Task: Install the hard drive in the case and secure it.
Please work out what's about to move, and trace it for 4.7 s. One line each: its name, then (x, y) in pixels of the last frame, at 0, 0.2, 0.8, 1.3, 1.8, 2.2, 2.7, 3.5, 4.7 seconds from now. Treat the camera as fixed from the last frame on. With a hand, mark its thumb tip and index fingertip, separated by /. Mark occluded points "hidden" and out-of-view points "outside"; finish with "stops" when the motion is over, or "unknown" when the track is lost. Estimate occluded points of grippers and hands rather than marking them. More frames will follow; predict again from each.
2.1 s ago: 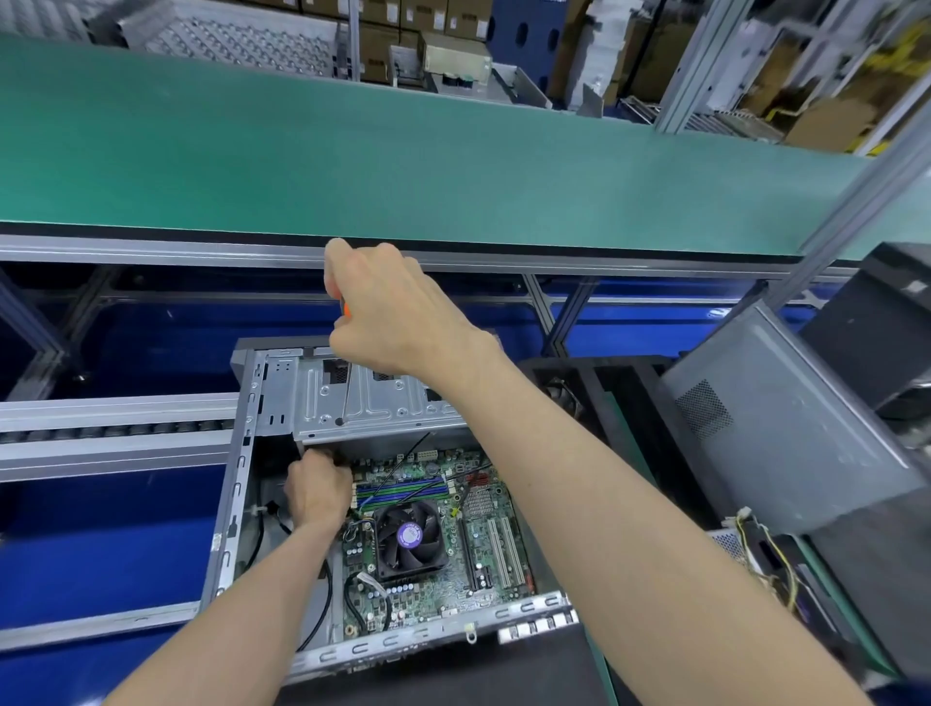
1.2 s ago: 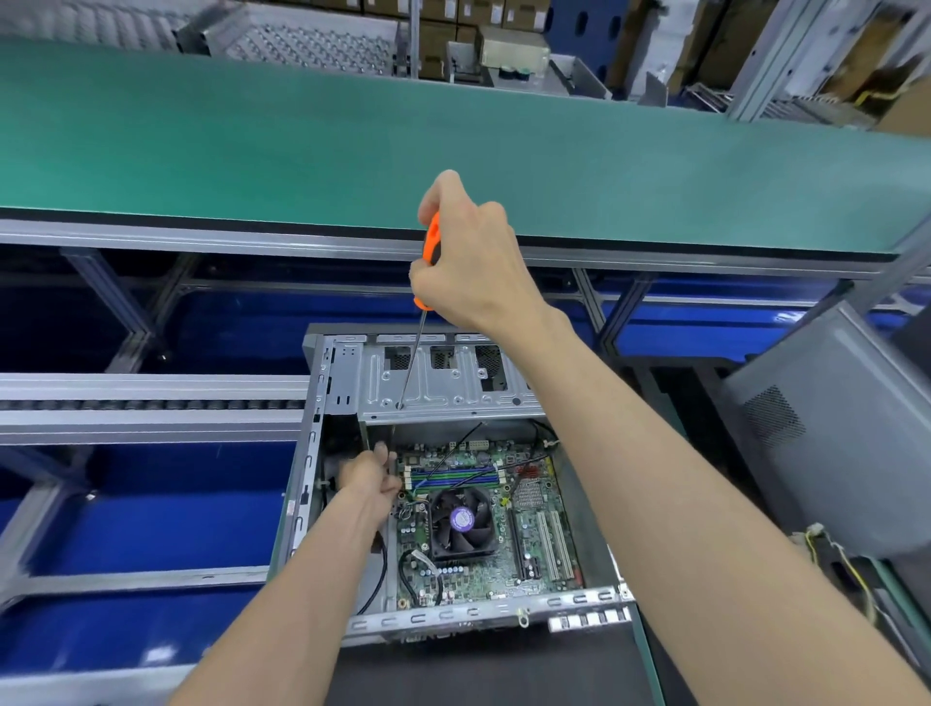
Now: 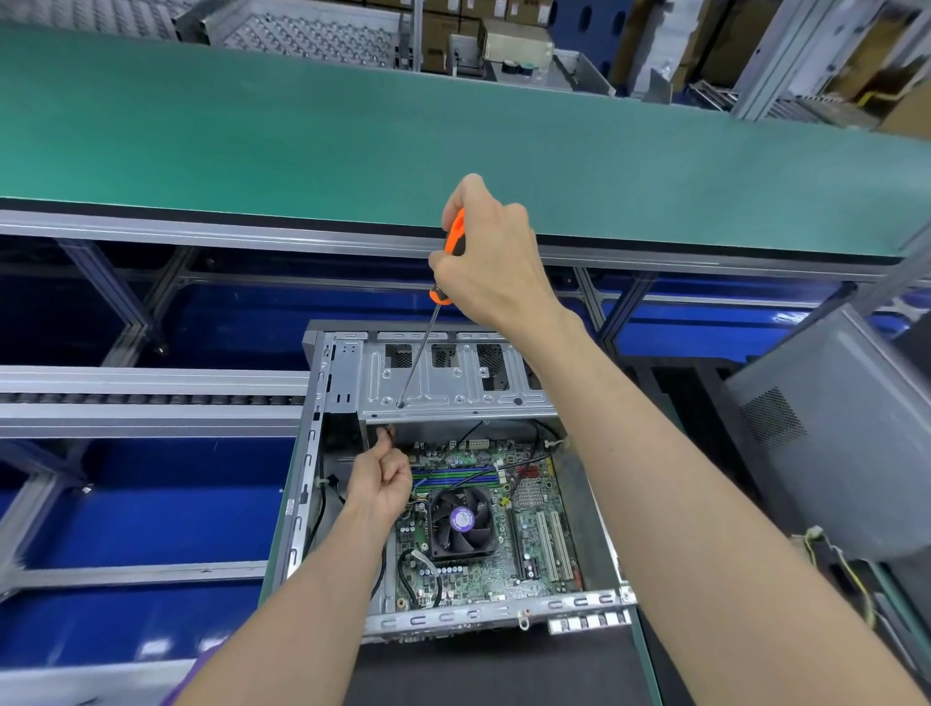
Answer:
orange-handled screwdriver: (439, 300) (441, 298) (435, 297) (434, 300) (407, 308) (400, 319) (397, 316) (401, 368) (404, 372)
left hand: (390, 437)/(388, 427) (390, 439)/(387, 429) (393, 439)/(386, 435) (381, 450)/(381, 446) (396, 450)/(389, 435) (399, 457)/(390, 441) (398, 458)/(393, 440) (394, 439)/(382, 428) (403, 453)/(395, 441)
right hand: (451, 254)/(454, 226) (451, 259)/(454, 224) (444, 257)/(443, 221) (444, 258)/(443, 223) (416, 306)/(407, 272) (405, 318)/(400, 285) (406, 313)/(398, 281) (399, 297)/(413, 298) (380, 300)/(393, 291)

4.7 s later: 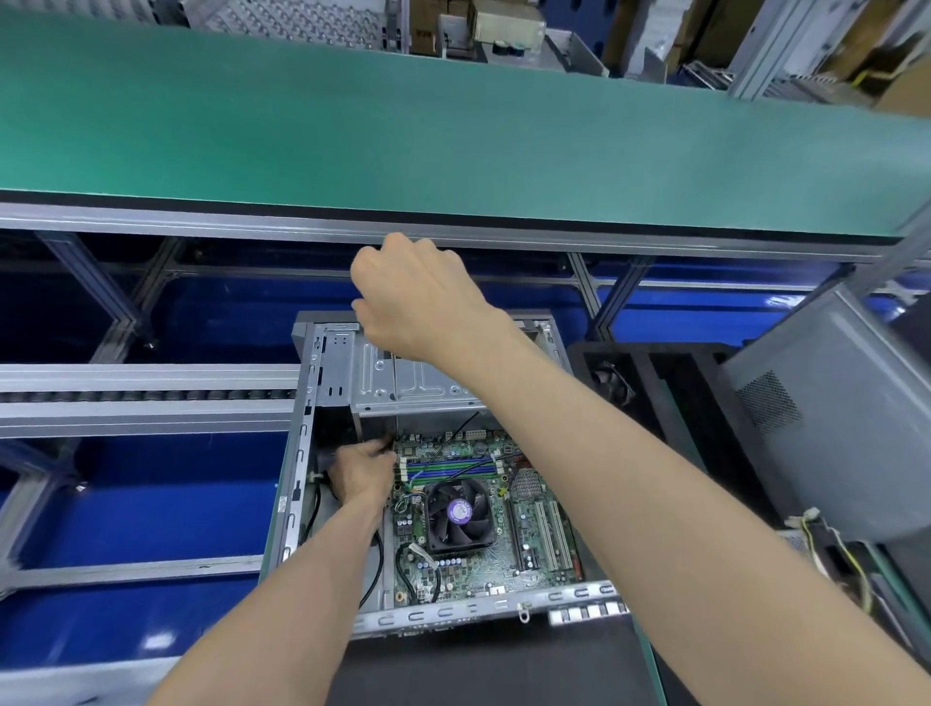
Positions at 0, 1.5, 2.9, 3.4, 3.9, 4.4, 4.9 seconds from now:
orange-handled screwdriver: (396, 364) (390, 320) (396, 352) (399, 359) (397, 361) (387, 310) (396, 351)
left hand: (399, 445)/(390, 433) (393, 441)/(387, 423) (391, 447)/(389, 426) (391, 448)/(389, 426) (388, 457)/(396, 438) (397, 442)/(397, 447) (379, 459)/(391, 438)
right hand: (369, 289)/(382, 280) (392, 305)/(394, 287) (385, 299)/(391, 277) (390, 300)/(397, 284) (369, 298)/(388, 286) (388, 302)/(382, 284) (374, 280)/(388, 269)

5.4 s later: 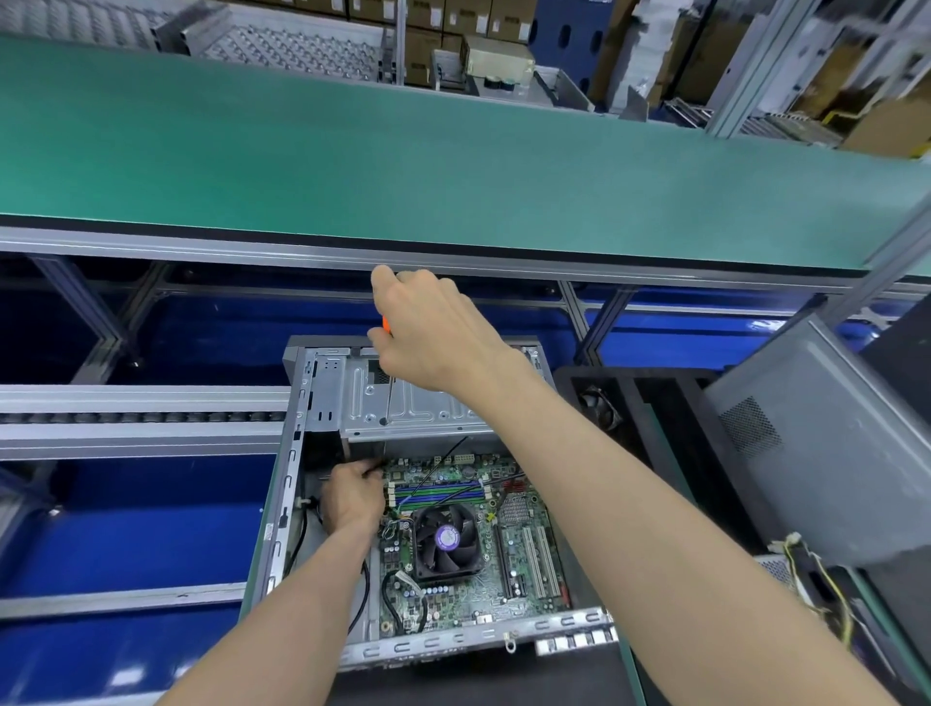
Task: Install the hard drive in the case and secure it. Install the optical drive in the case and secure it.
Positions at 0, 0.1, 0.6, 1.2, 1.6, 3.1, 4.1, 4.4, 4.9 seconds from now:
orange-handled screwdriver: (388, 341) (389, 341) (390, 338) (412, 326) (425, 308) (486, 289) (571, 448) (585, 486) (545, 489)
open metal computer case: (435, 496) (435, 496) (435, 496) (435, 496) (435, 496) (435, 492) (417, 498) (441, 488) (425, 477)
left hand: (374, 470)/(375, 459) (374, 468)/(376, 460) (367, 473)/(378, 477) (368, 470)/(377, 487) (367, 470)/(380, 477) (400, 440)/(413, 452) (427, 416)/(430, 419) (462, 399)/(453, 417) (491, 411)/(470, 437)
right hand: (377, 320)/(389, 301) (382, 322)/(388, 303) (394, 335)/(390, 305) (395, 290)/(426, 310) (402, 237)/(443, 274) (457, 293)/(472, 268) (486, 440)/(509, 441) (508, 461)/(530, 470) (512, 487)/(515, 495)

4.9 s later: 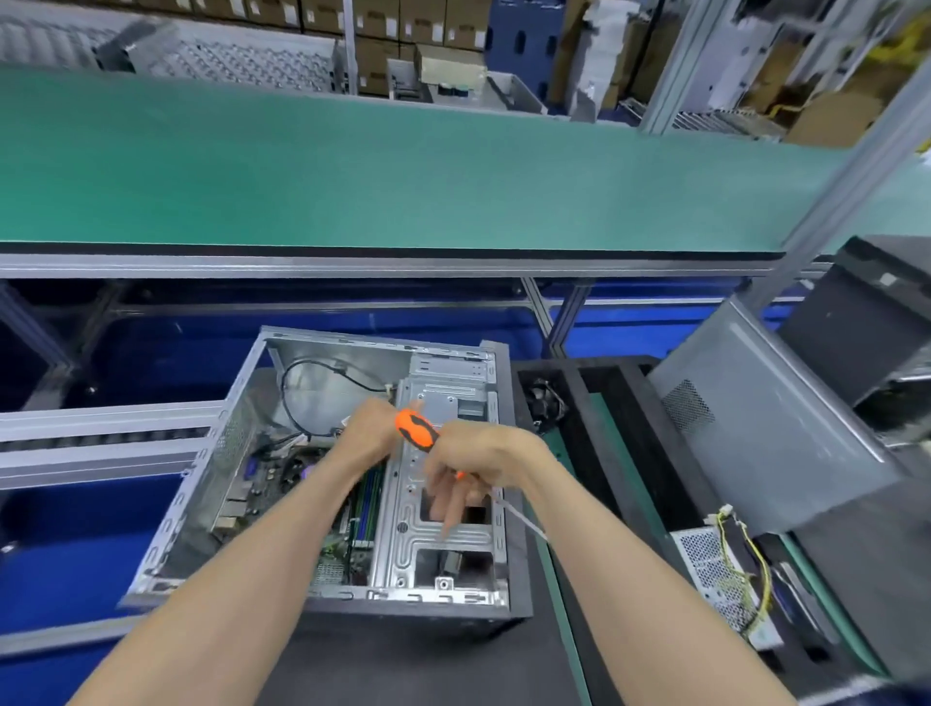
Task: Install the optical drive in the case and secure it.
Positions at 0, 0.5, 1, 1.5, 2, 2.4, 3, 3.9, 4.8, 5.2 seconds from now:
orange-handled screwdriver: (465, 477) (480, 410) (492, 414) (513, 474) (504, 524) (436, 411) (470, 314) (493, 303) (491, 308) (481, 306)
open metal computer case: (354, 476) (355, 481) (389, 493) (396, 525) (395, 551) stops
small dark screw: hidden hidden hidden hidden hidden hidden (347, 458) (367, 430) stops
left hand: (420, 408)/(400, 434) (389, 446)/(388, 467) (419, 446)/(389, 469) (413, 512)/(339, 516) (417, 560)/(348, 572) (380, 452)/(373, 460) (358, 445)/(384, 414) (363, 429)/(383, 429) (362, 427)/(372, 425) (356, 421)/(370, 425)
right hand: (432, 478)/(438, 486) (416, 435)/(389, 413) (426, 424)/(431, 418) (456, 475)/(454, 477) (459, 529)/(453, 539) (379, 403)/(401, 412) (474, 271)/(455, 315) (508, 260)/(490, 302) (506, 261)/(485, 305) (490, 260)/(473, 304)

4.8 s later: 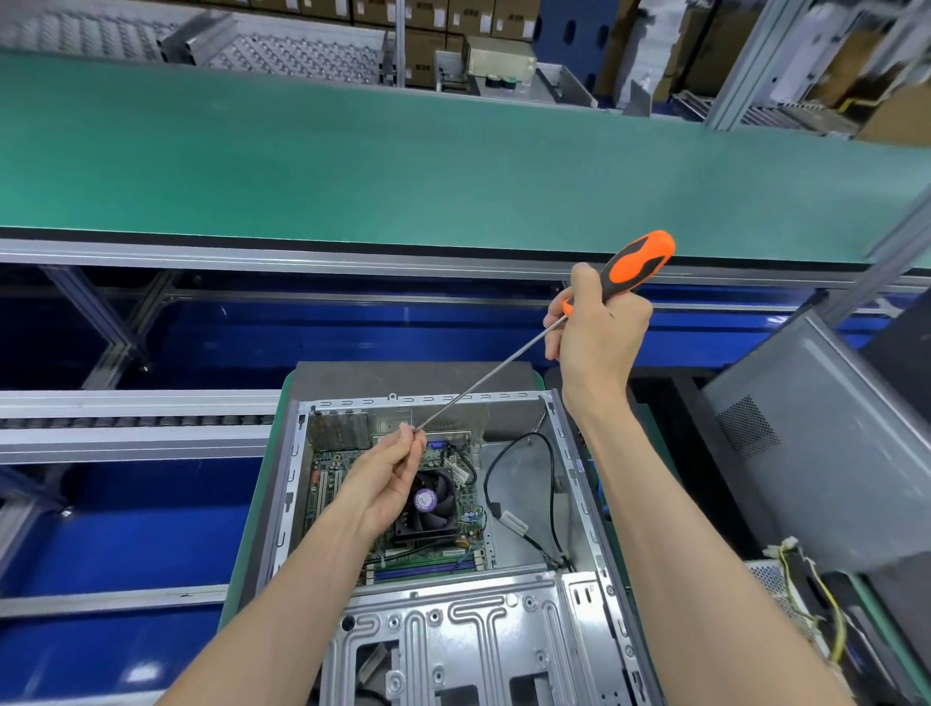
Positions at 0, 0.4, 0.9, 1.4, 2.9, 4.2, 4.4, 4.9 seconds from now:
orange-handled screwdriver: (560, 319) (551, 317) (559, 310) (534, 358) (490, 359) (498, 365) (490, 392) (489, 392)
small dark screw: (416, 431) (411, 429) (419, 428) (484, 468) hidden hidden hidden hidden
left hand: (410, 431)/(418, 429) (404, 424)/(416, 428) (408, 421)/(424, 429) (477, 465)/(469, 457) (480, 427)/(467, 412) (492, 411)/(487, 423) (485, 419)/(483, 428) (487, 427)/(483, 433)
right hand: (579, 269)/(554, 315) (563, 267)/(542, 314) (572, 260)/(551, 310) (531, 308)/(538, 359) (476, 328)/(504, 372) (496, 351)/(499, 333) (477, 324)/(494, 326) (474, 332)/(498, 328)

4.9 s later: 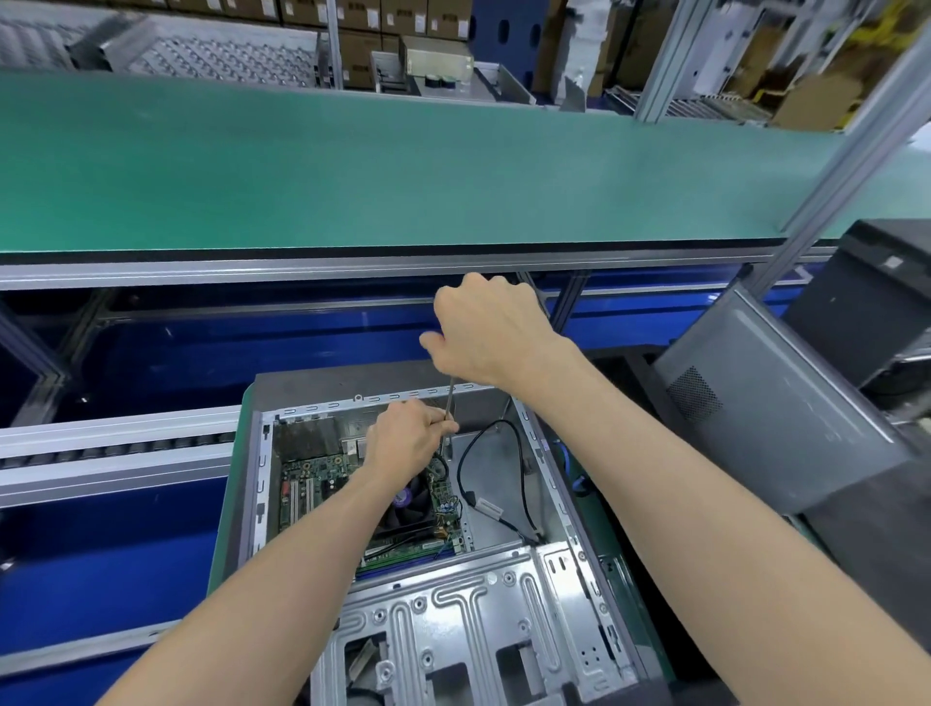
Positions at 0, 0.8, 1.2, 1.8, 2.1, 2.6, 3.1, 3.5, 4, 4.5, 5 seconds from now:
orange-handled screwdriver: (452, 381) (466, 358) (462, 354) (465, 361) (461, 362) (455, 357) (457, 357) (454, 353) (461, 356) stops
left hand: (454, 418)/(451, 424) (438, 446)/(431, 439) (434, 445)/(429, 428) (441, 457)/(432, 454) (439, 457)/(433, 457) (442, 456)/(432, 458) (440, 456)/(431, 457) (440, 455)/(430, 453) (437, 455)/(428, 457) (437, 454)/(432, 457) (379, 417)/(391, 442)
right hand: (433, 325)/(455, 319) (468, 336)/(458, 318) (463, 335)/(451, 314) (457, 328)/(475, 317) (451, 324)/(467, 311) (461, 327)/(449, 309) (448, 315)/(458, 302) (456, 323)/(447, 308) (467, 324)/(461, 307) stops

